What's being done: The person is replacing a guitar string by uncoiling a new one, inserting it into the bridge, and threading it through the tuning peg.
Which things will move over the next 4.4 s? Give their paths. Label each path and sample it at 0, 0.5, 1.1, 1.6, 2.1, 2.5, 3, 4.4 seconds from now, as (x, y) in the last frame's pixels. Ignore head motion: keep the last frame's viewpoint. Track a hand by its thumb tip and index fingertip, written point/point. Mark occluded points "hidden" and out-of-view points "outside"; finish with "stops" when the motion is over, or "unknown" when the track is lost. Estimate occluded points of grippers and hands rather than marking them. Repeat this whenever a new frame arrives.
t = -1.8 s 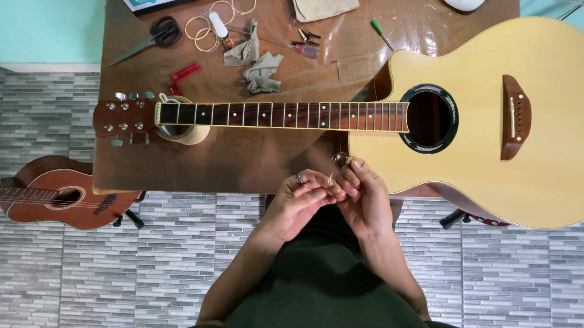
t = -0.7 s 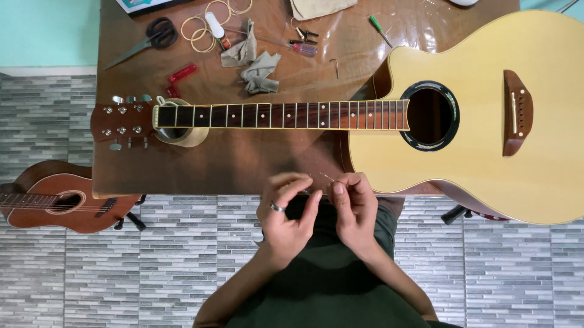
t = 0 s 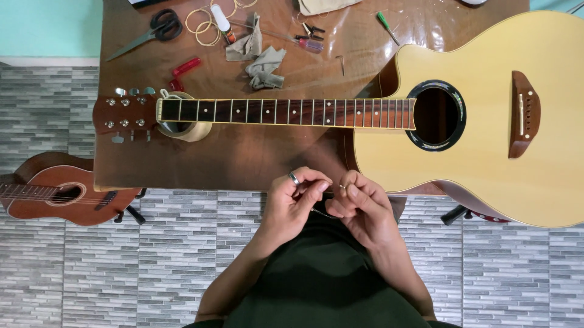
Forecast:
left hand: (326, 181)/(331, 181) (327, 188)/(335, 181) (322, 184)/(329, 179) (325, 184)/(323, 184) (321, 181)/(324, 193) (332, 193)/(335, 190) (329, 187)/(326, 187) (330, 191)/(344, 192)
right hand: (350, 189)/(343, 193) (346, 185)/(342, 191) (343, 185)/(337, 192) (340, 184)/(335, 191) (330, 188)/(326, 186) (350, 180)/(346, 183) (336, 183)/(335, 189) (326, 204)/(332, 188)

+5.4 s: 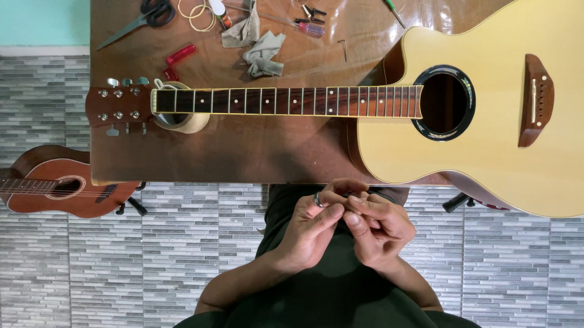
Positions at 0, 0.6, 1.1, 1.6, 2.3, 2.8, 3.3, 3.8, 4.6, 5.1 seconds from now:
coiled metal guitar string: (345, 204) (344, 202) (345, 201) (344, 200) (345, 194) (354, 178) (335, 179) (332, 185) (328, 188) (333, 193)
left hand: (339, 208)/(354, 212) (339, 210)/(349, 219) (351, 219)/(354, 218) (351, 217)/(350, 216) (345, 206)/(344, 192) (347, 208)/(347, 199) (329, 183)/(326, 178) (322, 173)/(328, 190) (305, 166)/(317, 185) (310, 170)/(321, 190)
right hand: (350, 213)/(351, 203) (350, 216)/(349, 207) (351, 216)/(349, 210) (352, 214)/(345, 207) (364, 196)/(365, 178) (381, 171)/(383, 164) (336, 188)/(344, 179) (339, 188)/(340, 184) (331, 221)/(340, 182) (348, 194)/(351, 185)

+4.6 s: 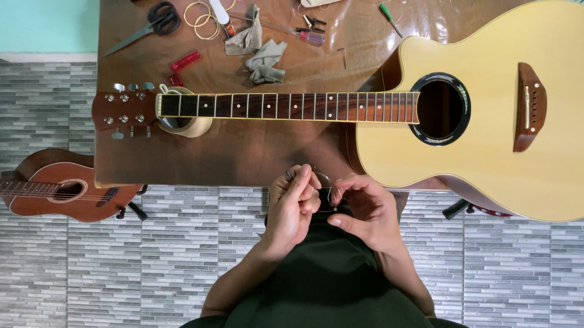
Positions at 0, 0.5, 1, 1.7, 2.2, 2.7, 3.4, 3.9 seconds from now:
coiled metal guitar string: (327, 190) (332, 195) (332, 189) (331, 188) (327, 182) (335, 180) (332, 185) (329, 187)
left hand: (304, 168)/(316, 186) (309, 172)/(320, 192) (315, 182)/(323, 193) (321, 198)/(329, 202) (311, 186)/(323, 199) (314, 178)/(325, 187) (331, 186)/(332, 183) (333, 188)/(333, 179)
right hand: (329, 222)/(338, 184) (346, 195)/(349, 187) (371, 182)/(374, 166) (320, 199)/(320, 188) (360, 200)/(378, 178) (354, 189)/(346, 180) (353, 206)/(349, 189) (336, 196)/(329, 193)

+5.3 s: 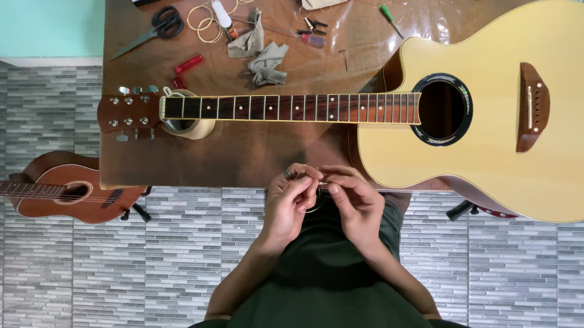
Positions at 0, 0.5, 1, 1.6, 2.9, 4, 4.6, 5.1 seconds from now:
coiled metal guitar string: (319, 188) (312, 184) (325, 187) (333, 171) (357, 167) (369, 166) (363, 182) (422, 166)
left hand: (310, 178)/(319, 174) (306, 170)/(318, 164) (310, 174)/(334, 174) (322, 166)/(324, 161) (360, 193)/(360, 185) (317, 194)/(302, 158) (300, 159)/(305, 167) (318, 183)/(324, 175)
right hand: (328, 184)/(325, 182) (329, 187)/(327, 184) (313, 183)/(312, 182) (322, 182)/(326, 174) (362, 167)/(364, 160) (382, 159)/(377, 151) (437, 200)/(425, 198) (447, 185)/(433, 184)

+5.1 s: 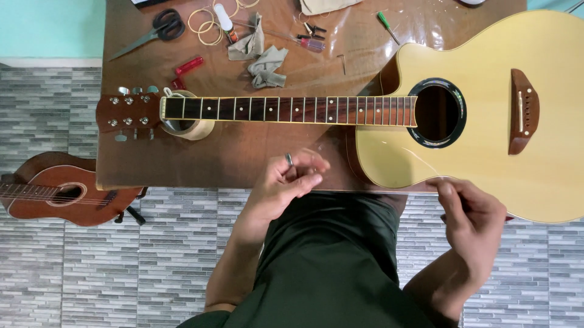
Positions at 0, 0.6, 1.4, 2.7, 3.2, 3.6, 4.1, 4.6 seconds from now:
coiled metal guitar string: (420, 164) (347, 167) (326, 156) (356, 186) (359, 178) (356, 180) stops
left hand: (319, 180)/(324, 172) (342, 189)/(349, 187) (311, 162)/(320, 169) (347, 187)/(347, 178) (346, 179)/(353, 175) (341, 180)/(344, 184) (343, 180)/(345, 175) (349, 184)/(351, 181)
right hand: (444, 182)/(430, 182) (348, 167)/(343, 177) (449, 179)/(444, 200) (372, 180)/(371, 183) (373, 178)/(370, 184) (374, 179)/(371, 184) (363, 176)/(365, 184) (356, 176)/(357, 182)

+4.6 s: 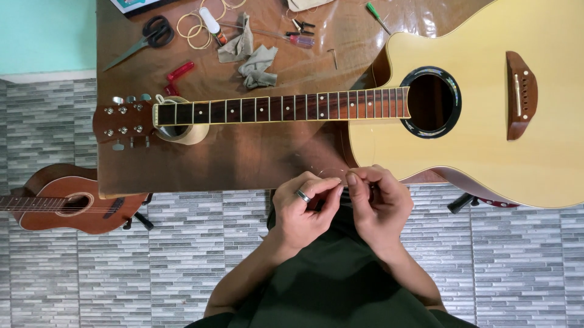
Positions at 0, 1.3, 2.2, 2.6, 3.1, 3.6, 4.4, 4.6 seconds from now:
coiled metal guitar string: (343, 177) (348, 178) (328, 182) (333, 186) (339, 181) (329, 195) (335, 173) (348, 168)
left hand: (339, 182)/(341, 179) (344, 185)/(346, 179) (324, 171)/(318, 202) (328, 175)/(325, 178) (336, 182)/(333, 178) (332, 180)/(332, 195) (335, 181)/(334, 177) (324, 186)/(329, 177)
right hand: (348, 174)/(348, 180) (350, 179)/(344, 174) (338, 180)/(335, 178) (337, 183)/(337, 186) (343, 176)/(342, 178) (331, 182)/(331, 182) (341, 170)/(338, 173) (333, 177)/(334, 182)

